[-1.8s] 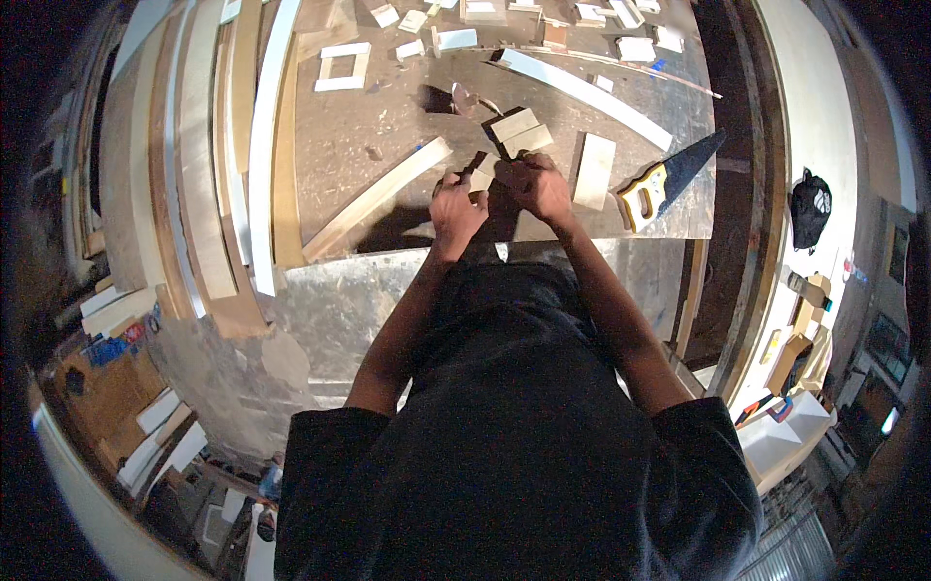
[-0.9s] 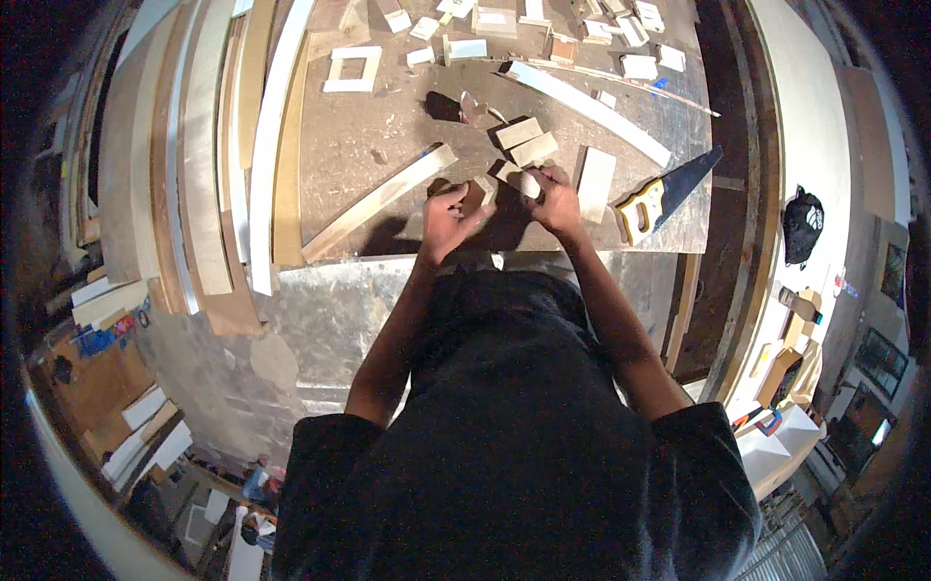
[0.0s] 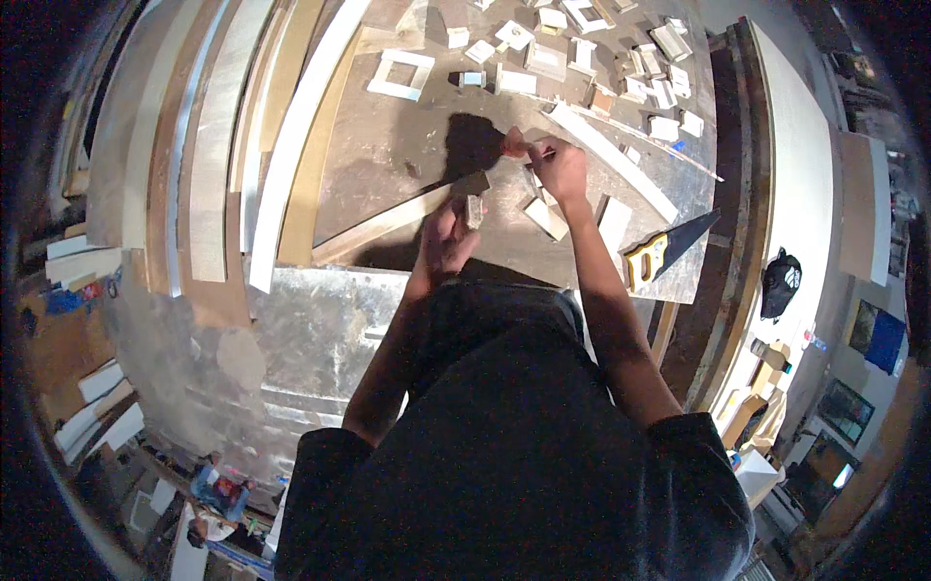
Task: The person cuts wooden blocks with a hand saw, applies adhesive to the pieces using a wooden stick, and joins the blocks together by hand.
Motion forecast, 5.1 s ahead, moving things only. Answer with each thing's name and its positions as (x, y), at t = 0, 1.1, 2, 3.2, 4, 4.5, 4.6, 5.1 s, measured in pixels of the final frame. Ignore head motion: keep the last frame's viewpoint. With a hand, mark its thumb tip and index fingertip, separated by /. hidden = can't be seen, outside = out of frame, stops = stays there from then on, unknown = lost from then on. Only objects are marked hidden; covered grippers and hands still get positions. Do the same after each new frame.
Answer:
short wooden block: (473, 200) (501, 151) (502, 151) (500, 147) (465, 143) (535, 176) (538, 190) (555, 214)
flat wooden glue stick: (525, 147) (526, 153) (528, 149) (534, 150) (577, 143) (614, 186) (608, 199) (649, 229)
left hand: (476, 232)/(476, 205) (514, 158)/(507, 136) (517, 162)/(509, 136) (516, 163)/(512, 135) (491, 148)/(476, 142) (556, 205)/(572, 170) (557, 218)/(577, 177) (575, 249)/(586, 213)
right hand: (530, 148)/(537, 149) (533, 148)/(532, 147) (538, 143)/(537, 141) (554, 143)/(549, 149) (596, 147)/(591, 140) (659, 212)/(664, 201) (658, 231)/(664, 219) (695, 262)/(703, 261)

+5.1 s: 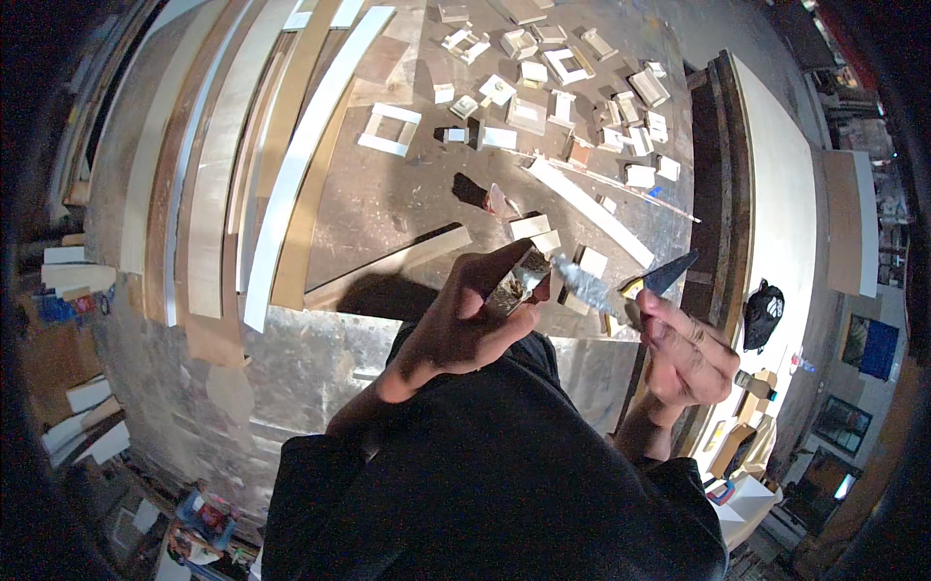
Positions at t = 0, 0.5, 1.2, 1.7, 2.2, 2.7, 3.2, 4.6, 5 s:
short wooden block: (515, 282) (524, 294) (540, 306) (531, 306) (529, 304) (526, 302) (515, 282) (496, 283) (529, 305)
flat wooden glue stick: (596, 295) (580, 310) (614, 282) (584, 322) (614, 304) (620, 310) (606, 317) (612, 301) (598, 347)
left hand: (533, 312)/(543, 279) (532, 305)/(528, 288) (555, 336)/(552, 321) (550, 330)/(545, 302) (544, 328)/(535, 298) (542, 320)/(534, 285) (533, 313)/(517, 285) (503, 299)/(496, 266) (533, 335)/(531, 288)
right hand: (639, 321)/(646, 321) (631, 339)/(635, 332) (645, 315)/(650, 312) (625, 397)/(628, 350) (649, 331)/(652, 316) (645, 336)/(641, 314) (640, 334)/(631, 316) (629, 314)/(624, 300) (642, 355)/(637, 355)

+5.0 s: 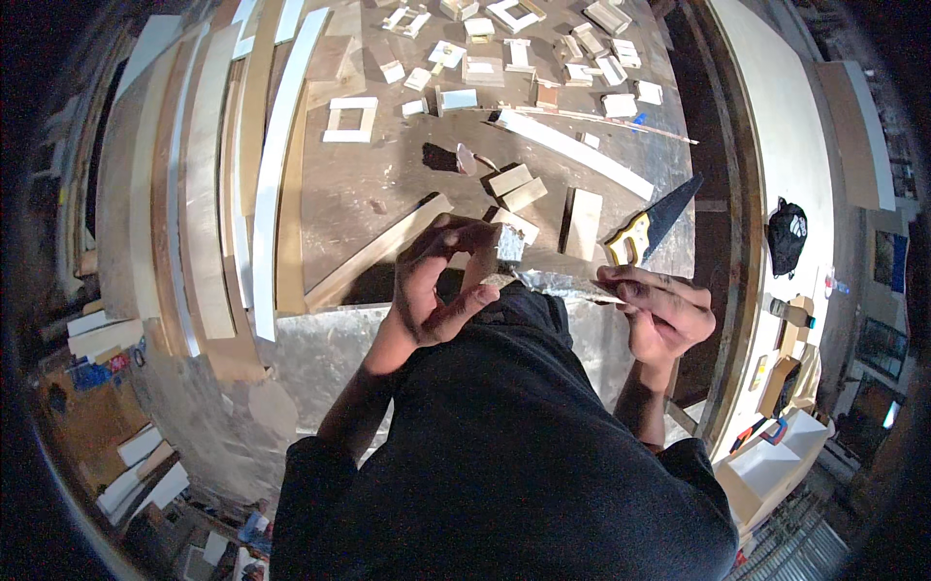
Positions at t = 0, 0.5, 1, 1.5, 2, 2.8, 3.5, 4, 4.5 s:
short wooden block: (492, 254) (497, 287) (494, 284) (461, 253) (443, 250) stops
rectangular wooden block: (516, 225) (516, 225) (516, 225) (516, 225) (525, 231) (509, 200) (484, 224) (495, 234) (491, 230)
flat wooden glue stick: (570, 286) (569, 303) (581, 294) (607, 265) (631, 244) (599, 255) (574, 283) (562, 276) (566, 272)
left hand: (495, 285)/(485, 235) (500, 315)/(492, 264) (494, 313)/(483, 258) (461, 266)/(460, 238) (512, 233)/(522, 221) (488, 148)/(527, 189) (466, 156)/(507, 181) (467, 163)/(495, 175) (463, 167)/(489, 174)
right hand: (628, 287)/(617, 287) (625, 329)/(628, 315) (630, 305)/(633, 301) (646, 283)/(650, 267) (662, 269)/(665, 251) (629, 278)/(639, 254) (618, 300)/(619, 285) (614, 254)/(604, 269) (611, 245)/(604, 259)

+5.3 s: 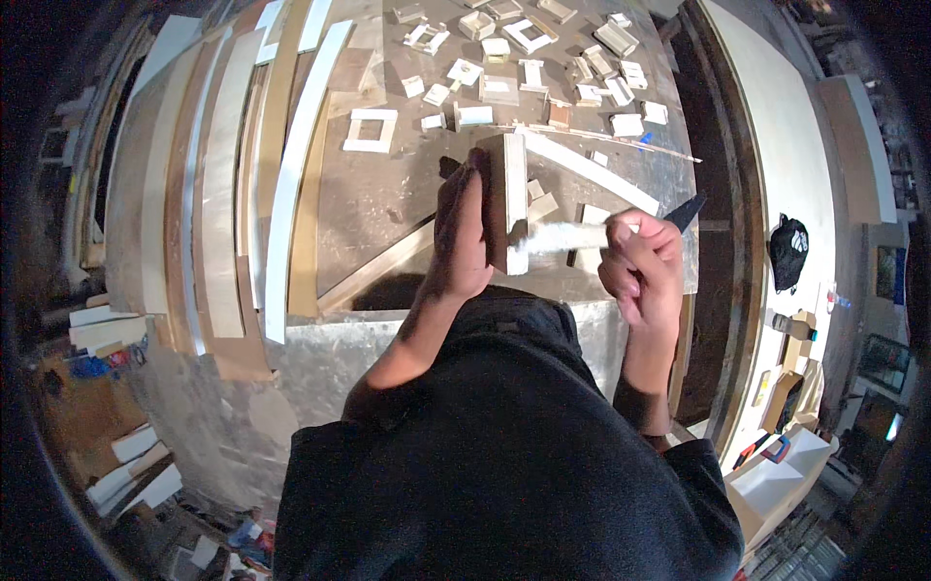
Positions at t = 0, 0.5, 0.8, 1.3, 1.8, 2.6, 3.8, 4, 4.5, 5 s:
short wooden block: (458, 259) (458, 259) (458, 259) (458, 259) (458, 259) (458, 259) (465, 262) (471, 249) (483, 225) (488, 230)
rectangular wooden block: (508, 203) (503, 197) (511, 203) (498, 202) (480, 203) (411, 223) (539, 247) (537, 238) (556, 231) (558, 234)
flat wooden glue stick: (567, 237) (556, 249) (564, 236) (558, 263) (563, 250) (492, 172) hidden hidden hidden hidden
left hand: (474, 177)/(497, 176) (464, 177)/(486, 178) (472, 184)/(488, 177) (452, 173)/(486, 187) (431, 172)/(462, 170) (382, 205)/(405, 209) (470, 282)/(464, 250) (484, 262)/(475, 233) (496, 244)/(494, 188) (500, 249)/(503, 188)
right hand: (611, 234)/(604, 244) (599, 236)/(592, 251) (606, 230)/(597, 244) (598, 250)/(593, 261) (599, 238)/(593, 247) (495, 172)/(502, 175) (548, 256)/(544, 228) (549, 257)/(551, 215) (579, 278)/(572, 198) (572, 278)/(574, 201)

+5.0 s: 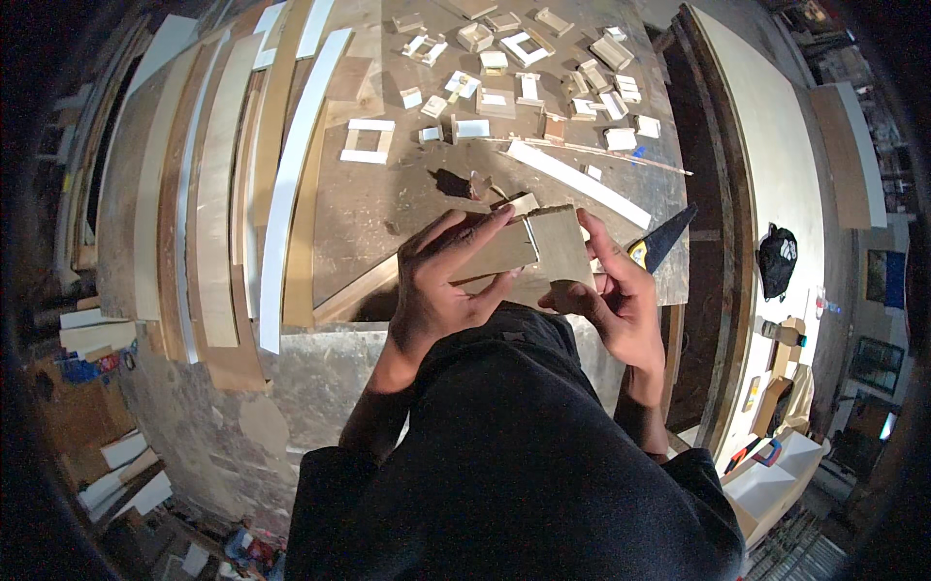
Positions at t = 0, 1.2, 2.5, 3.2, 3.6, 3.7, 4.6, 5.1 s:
short wooden block: (496, 250) (505, 255) (506, 260) (501, 275) (486, 264) stops
rectangular wooden block: (561, 253) (570, 258) (563, 250) (526, 247) (513, 268) stops
left hand: (505, 266)/(510, 208) (516, 271)/(522, 213) (537, 267)/(522, 238) (510, 262)/(501, 259) (502, 271)/(491, 253) (499, 275)/(493, 253) (490, 276)/(491, 258) (490, 278)/(490, 254)
right hand: (573, 294)/(577, 220) (584, 295)/(588, 220) (577, 268)/(584, 215) (529, 243)/(518, 233) (517, 262)/(518, 249) (517, 263)/(520, 252) (521, 258)/(523, 250) (529, 258)/(527, 249)

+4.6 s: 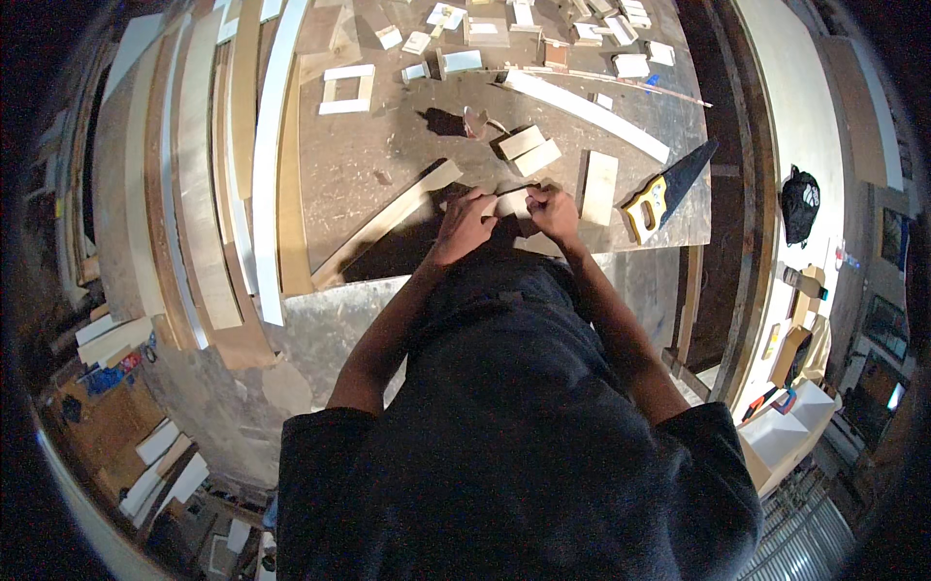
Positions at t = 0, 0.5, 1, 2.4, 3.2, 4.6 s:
left hand: (495, 219)/(495, 199) (495, 221)/(493, 195) (473, 238)/(462, 200) (484, 241)/(458, 198) (482, 238)/(457, 215) (491, 216)/(482, 189)
right hand: (529, 197)/(530, 188) (536, 196)/(534, 186) (537, 224)/(552, 197) (563, 185)/(570, 173) (535, 141)/(538, 138) (521, 206)/(534, 208)

